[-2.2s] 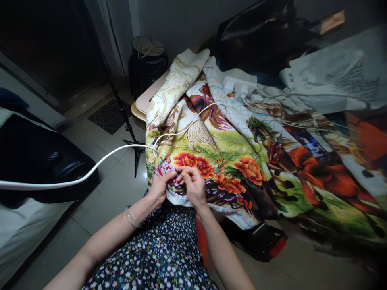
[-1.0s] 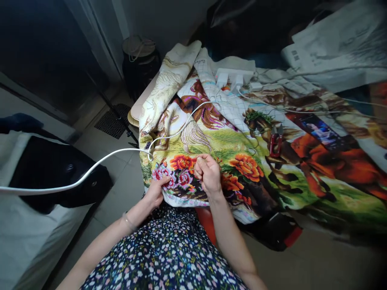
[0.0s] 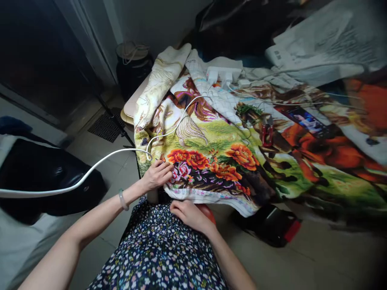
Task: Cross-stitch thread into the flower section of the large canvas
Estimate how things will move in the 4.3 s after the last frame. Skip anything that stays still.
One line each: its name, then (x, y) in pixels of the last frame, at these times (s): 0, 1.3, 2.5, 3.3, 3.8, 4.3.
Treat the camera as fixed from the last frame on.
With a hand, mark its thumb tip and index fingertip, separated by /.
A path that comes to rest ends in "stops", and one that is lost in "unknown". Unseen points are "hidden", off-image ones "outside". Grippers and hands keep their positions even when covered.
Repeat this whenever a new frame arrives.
left hand: (171, 175)/(170, 175) (179, 157)/(177, 156) (178, 156)/(176, 154) (179, 156)/(176, 154) (179, 156)/(177, 155) (178, 157)/(178, 157)
right hand: (173, 209)/(172, 214) (177, 168)/(176, 170) (177, 164)/(175, 166) (178, 161)/(182, 166) (177, 163)/(182, 164) (183, 158)/(182, 160)

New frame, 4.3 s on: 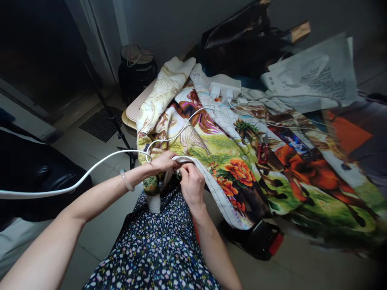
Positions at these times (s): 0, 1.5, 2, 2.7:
right hand: (184, 168)/(183, 170) (176, 178)/(176, 177) (176, 177)/(176, 177) (180, 171)/(178, 171)

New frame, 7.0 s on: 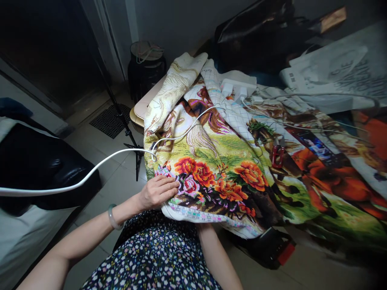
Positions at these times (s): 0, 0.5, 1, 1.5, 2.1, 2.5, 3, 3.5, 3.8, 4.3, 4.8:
left hand: (171, 195)/(181, 194) (174, 194)/(180, 194) (157, 200)/(163, 201) (178, 182)/(176, 178) (178, 177)/(176, 172) (178, 177)/(175, 173) (177, 177)/(174, 169) (177, 177)/(173, 169) (177, 177)/(173, 169) (178, 177)/(175, 171) (177, 177)/(175, 172)

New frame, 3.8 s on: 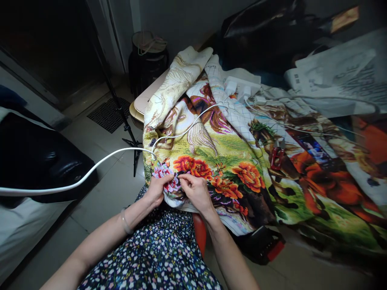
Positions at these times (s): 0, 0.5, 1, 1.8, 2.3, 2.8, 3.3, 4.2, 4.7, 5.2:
needle with thread: (178, 177) (178, 177) (177, 176) (216, 191) (179, 177) (178, 177) (178, 176) (177, 175) (176, 175) (172, 172)
right hand: (182, 179)/(176, 179) (182, 177)/(177, 177) (180, 175)/(176, 177) (216, 193)/(211, 194) (183, 179)/(178, 177) (183, 178)/(176, 176) (183, 178)/(176, 176) (182, 177)/(177, 176) (180, 175)/(176, 176) (176, 173)/(171, 175)

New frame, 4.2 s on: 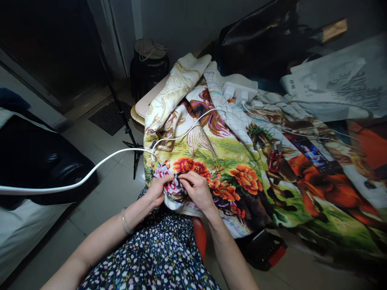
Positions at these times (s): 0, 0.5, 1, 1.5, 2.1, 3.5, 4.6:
needle with thread: (177, 177) (176, 177) (172, 174) (201, 186) (178, 178) (167, 187) (177, 177)
right hand: (182, 179)/(177, 178) (180, 177)/(176, 178) (176, 175)/(171, 177) (202, 181)/(200, 185) (181, 179)/(176, 179) (171, 190)/(166, 191) (182, 179)/(175, 177)

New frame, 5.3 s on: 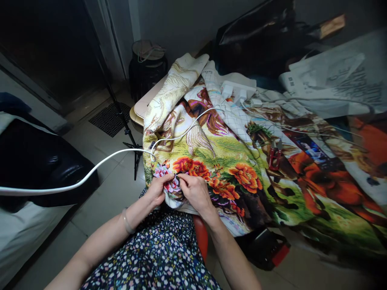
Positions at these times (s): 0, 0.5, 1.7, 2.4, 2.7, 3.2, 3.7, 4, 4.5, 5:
needle with thread: (177, 176) (177, 176) (174, 181) (177, 176) (177, 175) (177, 175) (176, 175) (174, 172) (174, 168) (211, 161)
right hand: (182, 179)/(175, 177) (182, 176)/(177, 177) (177, 184)/(173, 185) (182, 178)/(176, 177) (181, 177)/(176, 176) (182, 175)/(177, 176) (179, 174)/(177, 175) (177, 174)/(175, 175) (180, 167)/(178, 170) (215, 155)/(213, 160)

